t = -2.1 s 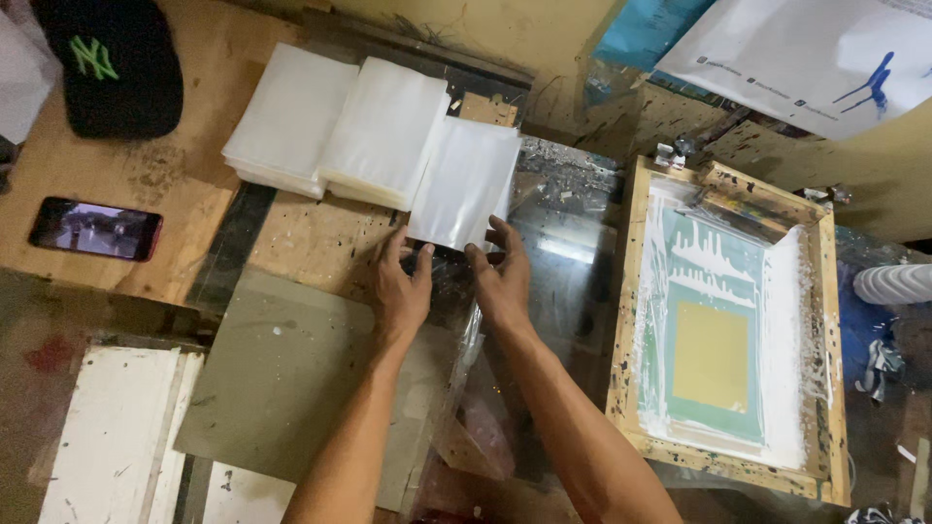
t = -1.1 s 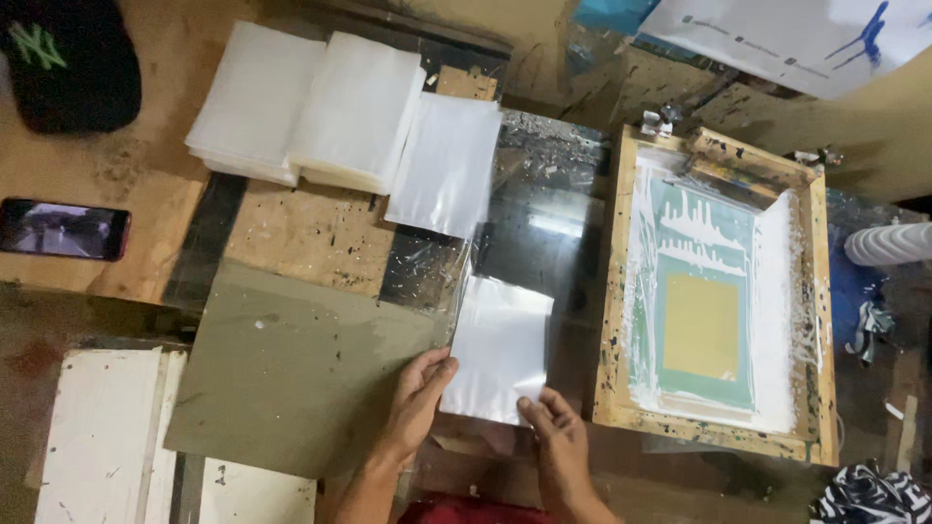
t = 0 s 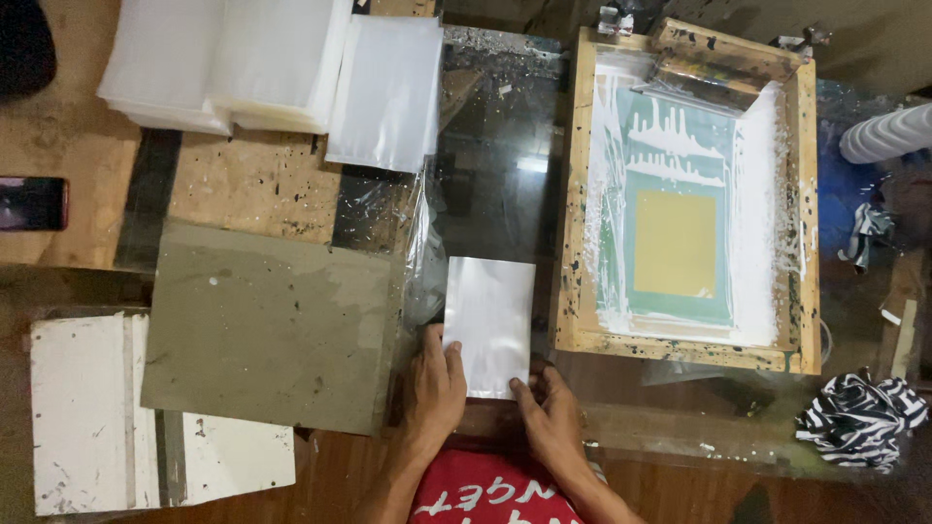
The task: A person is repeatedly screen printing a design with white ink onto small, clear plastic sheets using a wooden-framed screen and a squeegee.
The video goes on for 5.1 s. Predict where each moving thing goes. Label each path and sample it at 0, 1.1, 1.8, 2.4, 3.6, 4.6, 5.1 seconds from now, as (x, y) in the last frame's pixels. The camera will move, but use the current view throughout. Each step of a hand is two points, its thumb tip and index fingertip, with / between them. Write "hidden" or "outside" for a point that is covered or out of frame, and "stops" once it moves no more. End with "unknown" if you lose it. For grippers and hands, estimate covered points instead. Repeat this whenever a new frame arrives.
wooden-framed printing screen: (690, 201) (690, 201) (720, 196) (826, 109) (821, 105) (822, 90) (829, 89)
small stack of clear plastic sheets: (488, 327) (481, 334) (523, 374) (660, 252) (684, 250) (665, 252) (652, 257)
left hand: (457, 353)/(454, 341) (444, 358)/(444, 361) (483, 397)/(485, 395) (617, 278)/(609, 271) (672, 314)/(648, 238) (697, 228)/(669, 181) (644, 211)/(645, 220)
right hand: (517, 390)/(519, 382) (534, 397)/(533, 384) (750, 360)/(796, 339) outside outside outside outside

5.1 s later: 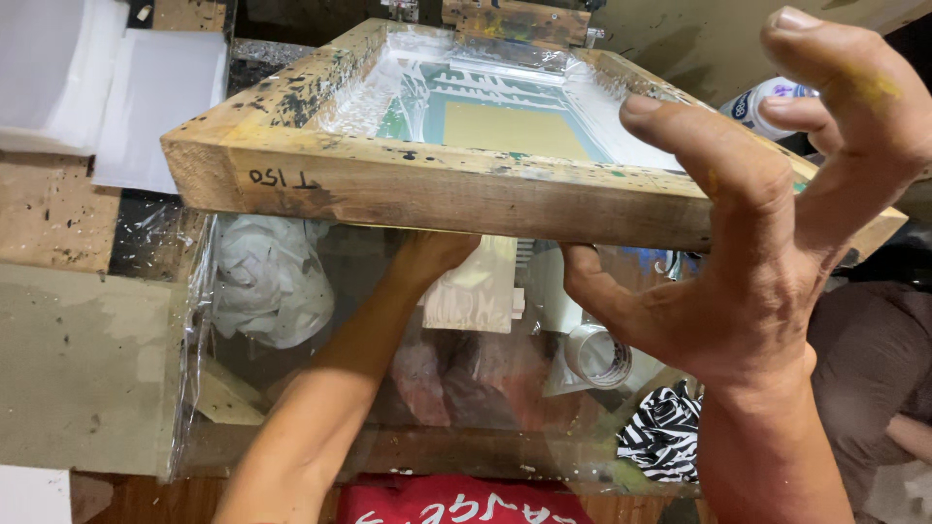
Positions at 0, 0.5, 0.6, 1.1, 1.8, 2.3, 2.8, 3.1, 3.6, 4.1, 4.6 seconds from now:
wooden-framed printing screen: (510, 116) (513, 122) (511, 126) (511, 119) (512, 118) (506, 111) (506, 114) (502, 113) (485, 120) (476, 117) (512, 109)
left hand: (468, 229)/(468, 239) (442, 189)/(451, 194) (454, 182)/(460, 189) (428, 187)/(429, 196) (468, 336)/(482, 278) (463, 345)/(478, 290) (456, 358)/(454, 277) (469, 345)/(433, 267) (468, 338)/(434, 266) stops
right hand: (594, 210)/(647, 119) (593, 216)/(654, 120) (595, 221)/(655, 125) (599, 217)/(669, 134) (604, 208)/(668, 121) (608, 200)/(665, 113) (619, 209)/(678, 160) (630, 207)/(680, 207) (595, 206)/(695, 131) (603, 203)/(715, 112) (575, 252)/(632, 149)

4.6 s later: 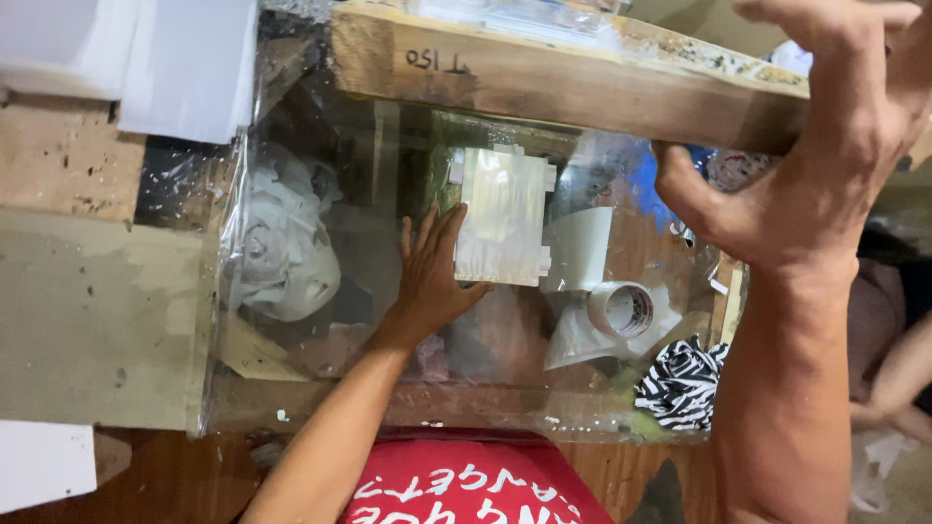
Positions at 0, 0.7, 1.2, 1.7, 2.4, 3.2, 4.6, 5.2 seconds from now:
wooden-framed printing screen: (575, 44) (576, 86) (547, 160) (518, 183) (517, 199) (521, 195) stops
wooden squeegee: outside outside outside outside (535, 28) (473, 73) (533, 45) (539, 53)
small stack of clear plastic sheets: (501, 217) (519, 237) hidden hidden hidden hidden hidden hidden
left hand: (495, 292)/(465, 218) (508, 328)/(435, 220) (460, 399)/(408, 324) (447, 388)/(416, 349) (459, 379)/(408, 358) (471, 384)/(415, 360) (466, 387)/(424, 352) (462, 386)/(425, 352)
right hand: (672, 148)/(748, 33) (645, 208)/(705, 116) (614, 353)/(685, 335) (684, 296)/(734, 258) (542, 73)/(556, 33) (503, 93)/(489, 76) (561, 80)/(550, 52) (549, 86)/(557, 65)

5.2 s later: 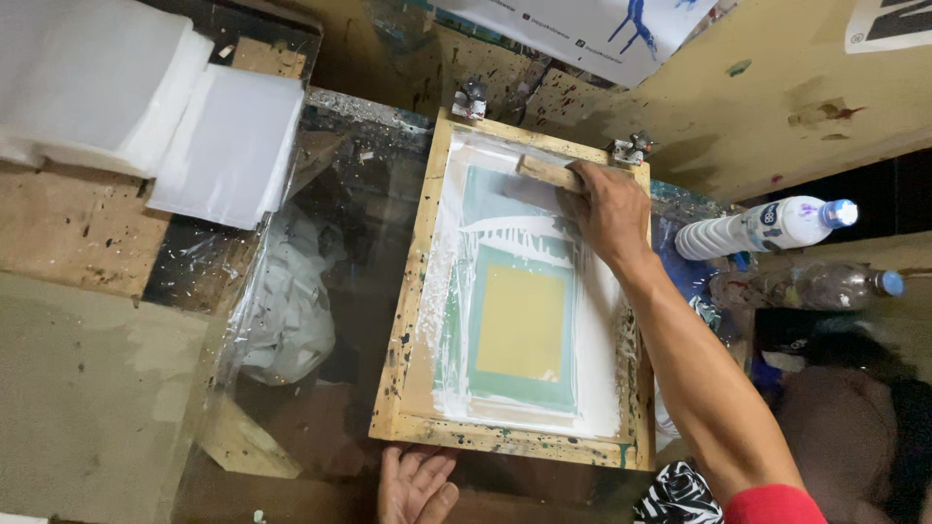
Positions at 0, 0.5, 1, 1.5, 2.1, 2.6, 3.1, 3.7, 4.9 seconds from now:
wooden squeegee: (562, 180) (516, 323) (507, 427) (512, 221) (494, 371) (492, 334) (503, 270) (499, 356) (519, 285)
left hand: (450, 491)/(413, 445) (442, 490)/(423, 456) (447, 492)/(423, 455) (448, 489)/(422, 454) (446, 451)/(418, 434) (447, 448)/(419, 428) (453, 444)/(422, 433) (456, 446)/(421, 424) (458, 486)/(420, 461)
right hand: (566, 202)/(575, 185) (529, 340)/(531, 325) (542, 451)/(519, 416) (530, 250)/(530, 224) (523, 402)/(507, 354) (513, 362)/(507, 319) (520, 316)/(516, 257) (519, 392)/(509, 344) (542, 318)/(546, 266)

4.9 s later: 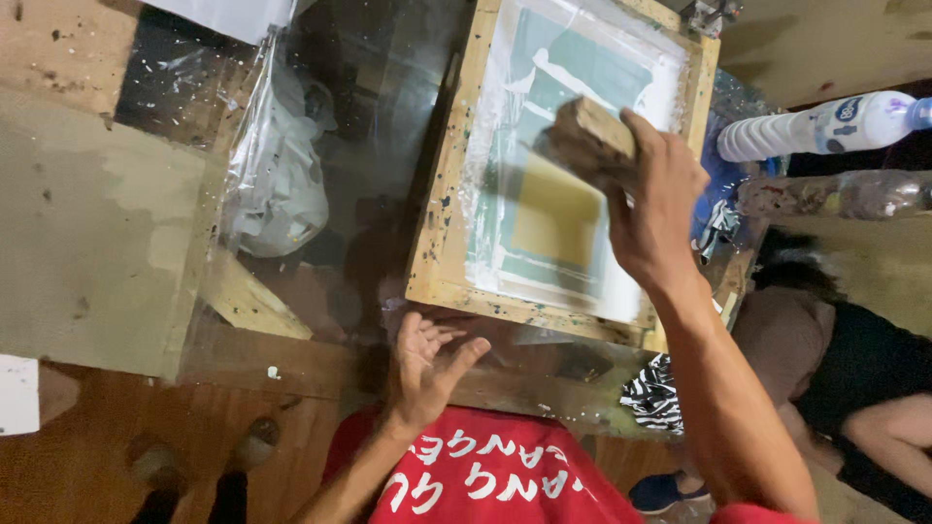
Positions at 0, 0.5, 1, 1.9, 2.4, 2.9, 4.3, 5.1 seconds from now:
wooden-framed printing screen: (565, 163) (734, 55) outside hidden hidden (734, 114) (577, 154) (566, 152)
wooden squeegee: (600, 143) hidden hidden hidden hidden (815, 218) (546, 279) (534, 253)
white-printed plastic sheet: hidden (570, 195) (546, 195) (580, 197) (626, 199) (327, 225) hidden hidden
left hand: (484, 354)/(440, 330) (551, 152)/(558, 131) (531, 139)/(530, 124) (552, 137)/(559, 104) (518, 159)/(512, 146) unknown
right hand: (607, 189)/(629, 127) outside outside unknown

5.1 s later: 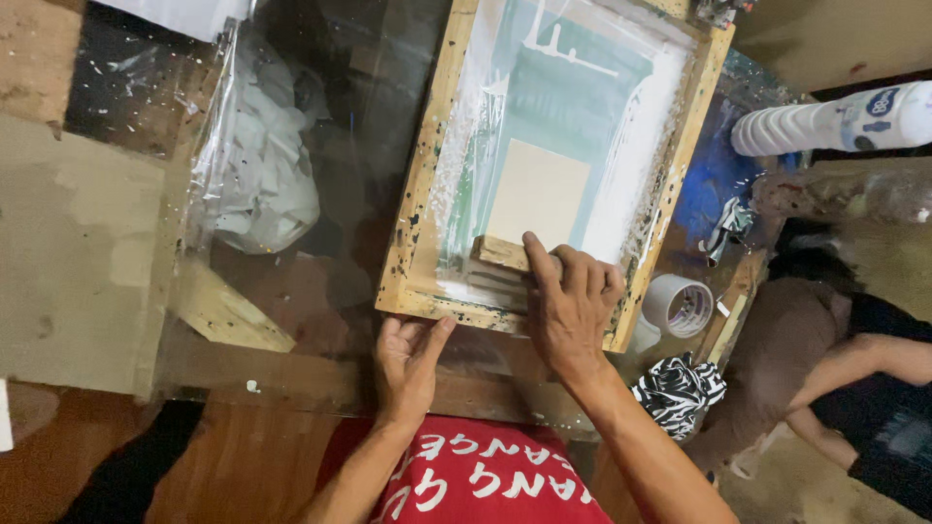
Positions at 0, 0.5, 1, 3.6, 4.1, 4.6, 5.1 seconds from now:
wooden-framed printing screen: (553, 153) (546, 158) (542, 154) (638, 11) (657, 17) (693, 55) (651, 135)
wooden squeegee: (521, 261) (548, 120) (519, 223) hidden hidden hidden (823, 274)
white-printed plastic sheet: hidden hidden hidden (536, 193) (536, 199) (548, 223) (128, 248)
left hand: (449, 328)/(432, 305) (454, 322)/(432, 308) (456, 319)/(435, 313) (534, 131)/(535, 130) (547, 146)/(539, 141) (510, 194)/(512, 195) (63, 270)/outside
right hand: (551, 282)/(535, 241) (556, 177)/(569, 106) (534, 263)/(534, 209) outside outside outside (837, 352)/(927, 294)

